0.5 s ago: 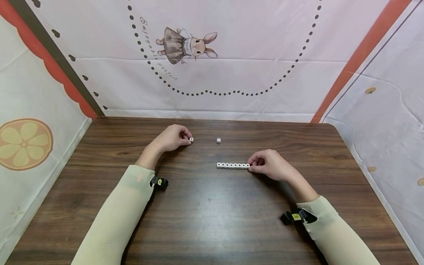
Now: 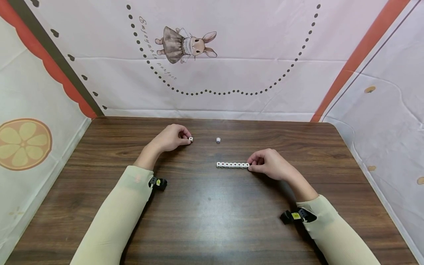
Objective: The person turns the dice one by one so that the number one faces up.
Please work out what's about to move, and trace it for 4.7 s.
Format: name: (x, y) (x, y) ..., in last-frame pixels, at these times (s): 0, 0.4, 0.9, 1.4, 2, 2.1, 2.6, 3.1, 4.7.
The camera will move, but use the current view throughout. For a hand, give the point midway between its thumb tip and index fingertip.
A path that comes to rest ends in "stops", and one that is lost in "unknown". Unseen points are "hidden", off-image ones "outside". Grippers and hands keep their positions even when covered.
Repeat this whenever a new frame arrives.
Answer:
small white die: (191, 139) (193, 140) (199, 147) (207, 155) (212, 162) (213, 162) stops
left hand: (187, 141) (189, 142) (195, 148) (203, 157) (208, 164) (208, 164) (210, 166) (210, 166) (210, 141)

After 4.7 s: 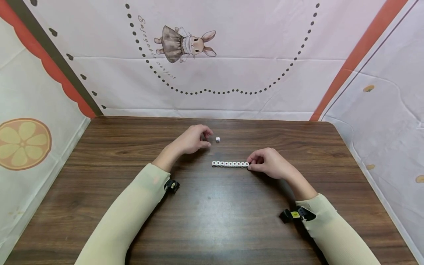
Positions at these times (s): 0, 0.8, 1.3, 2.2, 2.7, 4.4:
small white die: (217, 139) (217, 139) (215, 138) (206, 137) (204, 138) (202, 135)
left hand: (209, 140) (218, 139) (214, 139) (203, 138) (200, 139) (199, 137)

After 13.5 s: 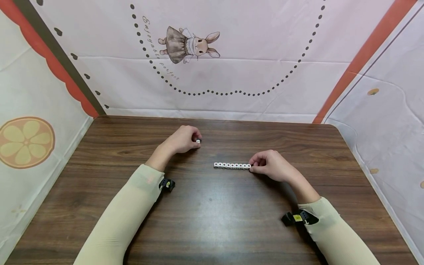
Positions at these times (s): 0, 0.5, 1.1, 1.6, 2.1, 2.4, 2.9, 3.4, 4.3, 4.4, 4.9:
small white die: (198, 141) (198, 140) (200, 142) (199, 142) (198, 143) (198, 143) (198, 143) (200, 145) (206, 156) (207, 157) (211, 162)
left hand: (197, 143) (197, 142) (197, 142) (195, 143) (195, 144) (195, 144) (194, 144) (196, 146) (202, 157) (203, 159) (207, 164)

